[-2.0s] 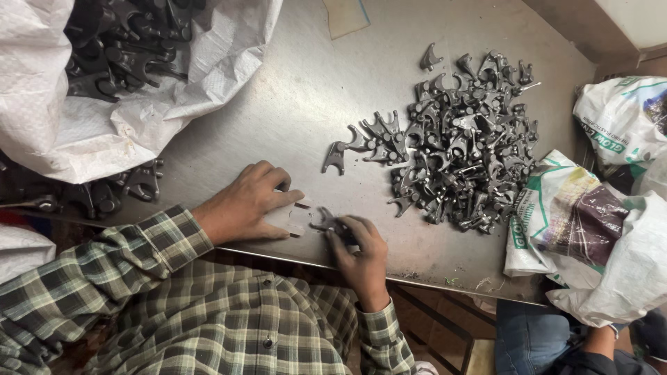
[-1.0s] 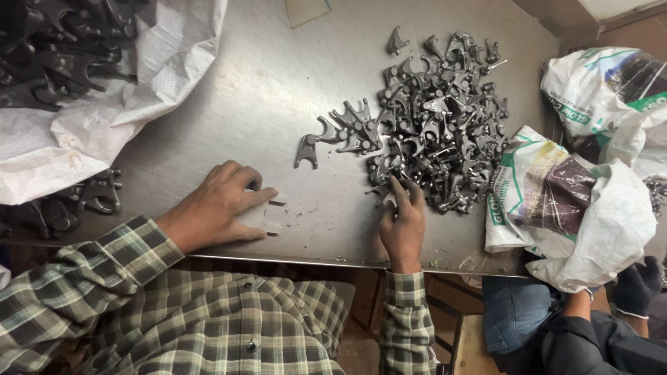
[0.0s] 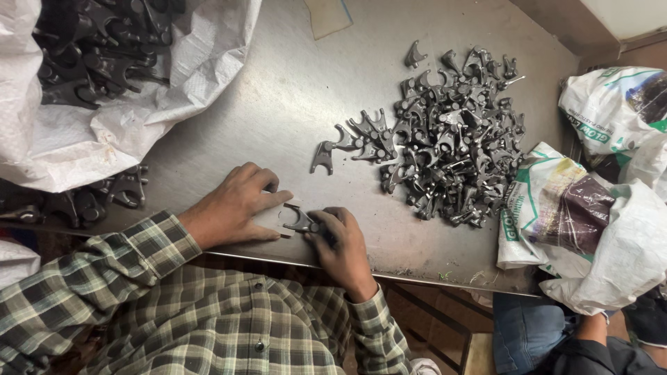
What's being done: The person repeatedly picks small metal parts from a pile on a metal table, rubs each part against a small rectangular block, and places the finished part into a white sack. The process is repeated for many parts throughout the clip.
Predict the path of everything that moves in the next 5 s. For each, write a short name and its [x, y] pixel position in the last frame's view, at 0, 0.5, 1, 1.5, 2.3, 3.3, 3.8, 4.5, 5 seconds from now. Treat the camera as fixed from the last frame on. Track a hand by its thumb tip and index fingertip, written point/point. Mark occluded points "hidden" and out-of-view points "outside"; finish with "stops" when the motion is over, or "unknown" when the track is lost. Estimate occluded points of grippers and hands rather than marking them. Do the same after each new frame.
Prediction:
grey metal shift fork: [390, 179] [401, 193] [381, 219] [345, 229] [331, 226] hidden hidden hidden hidden
grey metal shift fork: [322, 157] [322, 157] [322, 157] [322, 157] [322, 157] [338, 176] [321, 223] [313, 222] [387, 201]
right hand: [309, 236]/[313, 214] [386, 188]/[400, 198] [379, 221]/[379, 218] [343, 238]/[354, 221] [328, 239]/[337, 225] [350, 180]/[330, 166] [324, 232]/[329, 212] [317, 232]/[322, 212] [370, 194]/[377, 191]

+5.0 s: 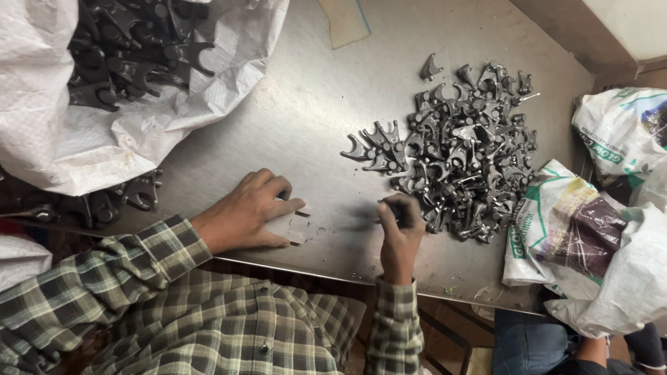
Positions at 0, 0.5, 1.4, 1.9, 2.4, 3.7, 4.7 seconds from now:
grey metal shift fork: [394, 211] [347, 229] [321, 226] [322, 227] [326, 228] [338, 229] [369, 249]
right hand: [378, 203]/[385, 201] [347, 237]/[347, 212] [319, 235]/[328, 218] [324, 234]/[334, 222] [335, 235]/[344, 225] [336, 237]/[346, 219] [355, 255]/[355, 243]

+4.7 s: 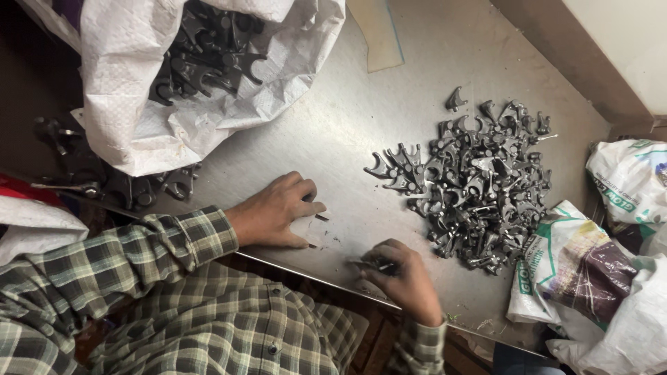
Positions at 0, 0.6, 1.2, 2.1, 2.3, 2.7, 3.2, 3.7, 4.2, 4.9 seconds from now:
grey metal shift fork: [379, 168] [383, 172] [358, 236] [346, 236] hidden hidden hidden hidden hidden hidden
grey metal shift fork: [400, 182] [400, 182] [400, 182] [400, 182] [400, 182] [395, 204] [346, 236] [388, 246] hidden hidden
grey metal shift fork: hidden hidden hidden hidden hidden hidden [418, 205] [418, 205] [409, 215] [407, 227]
right hand: [363, 270]/[364, 258] [374, 172]/[385, 158] [353, 245]/[366, 228] [346, 243]/[354, 228] [404, 223]/[406, 216] [393, 211]/[392, 192] [337, 246]/[347, 230] [373, 252]/[377, 238] [393, 219]/[404, 215] [393, 222]/[400, 211]

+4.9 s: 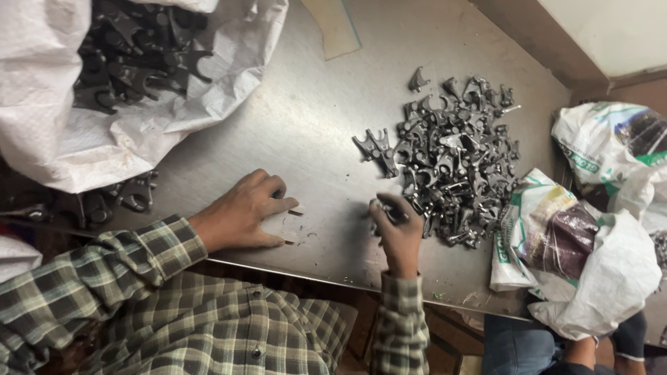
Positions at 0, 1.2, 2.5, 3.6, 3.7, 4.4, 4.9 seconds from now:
grey metal shift fork: [386, 213] [379, 226] hidden hidden hidden hidden hidden
grey metal shift fork: [389, 164] [389, 164] [312, 233] hidden hidden hidden hidden
grey metal shift fork: [366, 148] [366, 148] [366, 148] hidden hidden [357, 193] [318, 231]
left hand: [280, 244]/[296, 203] [280, 244]/[295, 203] [285, 243]/[299, 202] [293, 244]/[307, 208] stops
right hand: [373, 209]/[378, 198] [376, 231]/[373, 218] [328, 248]/[323, 218] [313, 112]/[335, 45] [349, 118]/[368, 77] [358, 201]/[363, 191] [319, 242]/[328, 226]

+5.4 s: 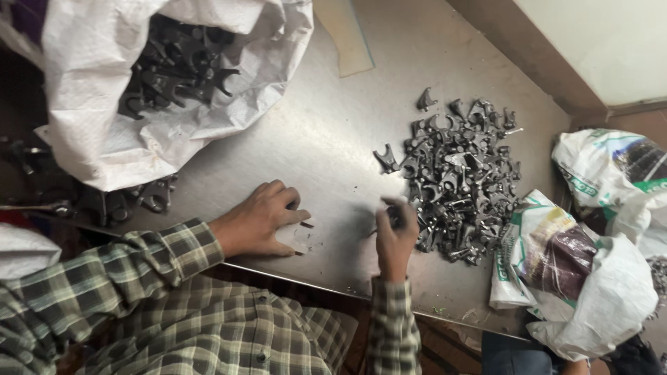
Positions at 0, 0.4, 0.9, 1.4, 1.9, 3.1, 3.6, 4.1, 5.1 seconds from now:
grey metal shift fork: [387, 160] [375, 181] [326, 241] [353, 248] hidden hidden hidden hidden hidden
handful of metal shift forks: hidden hidden hidden hidden hidden [373, 171] [362, 196] [401, 153] [404, 160]
right hand: [378, 211]/[382, 200] [371, 186]/[384, 178] [326, 252]/[335, 235] [351, 254]/[351, 245] [328, 132]/[314, 91] [347, 173]/[403, 149] [309, 229]/[338, 199] [362, 170]/[393, 147] [336, 260]/[351, 246]

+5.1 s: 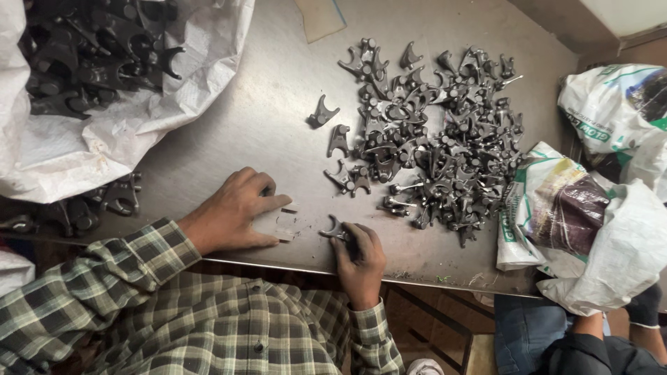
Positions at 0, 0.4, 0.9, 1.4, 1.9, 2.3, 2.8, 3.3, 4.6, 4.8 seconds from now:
grey metal shift fork: [340, 231] [307, 225] [308, 224] [312, 229] [329, 224] [314, 221] [312, 220] [310, 218] [313, 221] [337, 228]
left hand: [276, 244]/[290, 199] [277, 243]/[291, 199] [279, 241]/[295, 197] [278, 246]/[295, 200] [278, 242]/[294, 197] [281, 242]/[295, 194] [280, 241]/[295, 195] [284, 238]/[300, 193] [295, 232]/[300, 197] [288, 238]/[296, 196]
right hand: [335, 239]/[348, 223] [309, 236]/[316, 219] [307, 233]/[315, 216] [315, 236]/[320, 221] [328, 233]/[339, 214] [316, 232]/[323, 215] [315, 229]/[319, 211] [316, 230]/[322, 213] [310, 232]/[313, 225] [351, 220]/[358, 217]

